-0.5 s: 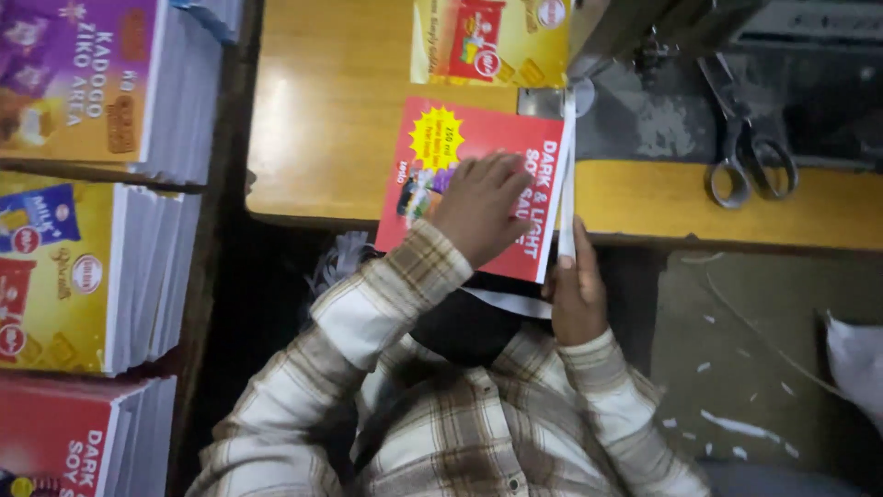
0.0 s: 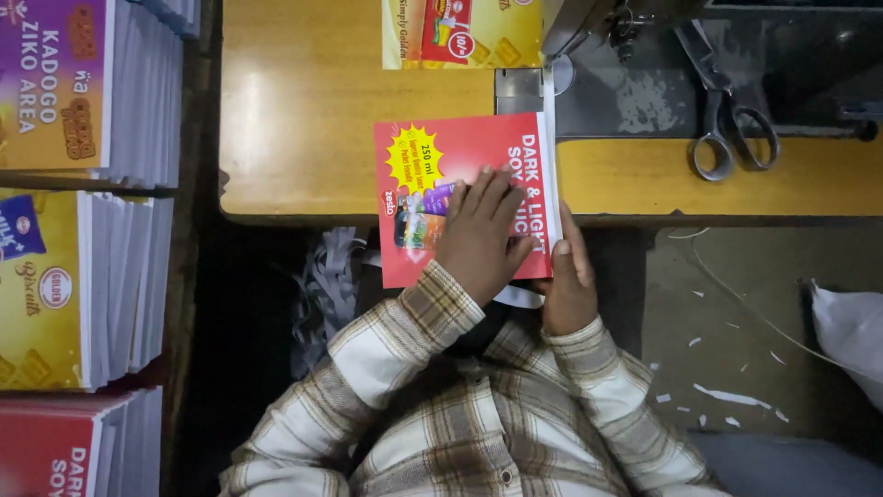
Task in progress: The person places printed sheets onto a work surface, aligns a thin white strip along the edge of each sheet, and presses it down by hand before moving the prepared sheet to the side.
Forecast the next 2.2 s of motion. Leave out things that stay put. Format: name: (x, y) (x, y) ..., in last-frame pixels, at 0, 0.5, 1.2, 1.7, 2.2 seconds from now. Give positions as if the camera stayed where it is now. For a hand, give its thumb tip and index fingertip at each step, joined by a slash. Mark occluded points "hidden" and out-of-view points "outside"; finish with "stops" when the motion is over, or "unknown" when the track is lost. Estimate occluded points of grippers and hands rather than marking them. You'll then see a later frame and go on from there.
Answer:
red soy sauce printed sheet: (462, 199) (462, 186) (462, 166) (463, 161) (463, 144)
thin white strip: (553, 210) (552, 204) (551, 201) (549, 200) (551, 186)
left hand: (536, 244)/(522, 191) (541, 215)/(530, 162) (544, 188)/(532, 141) (551, 183)/(558, 154) (557, 184)/(554, 137)
right hand: (566, 240)/(566, 204) (556, 240)/(559, 201) (552, 242)/(558, 205) stops

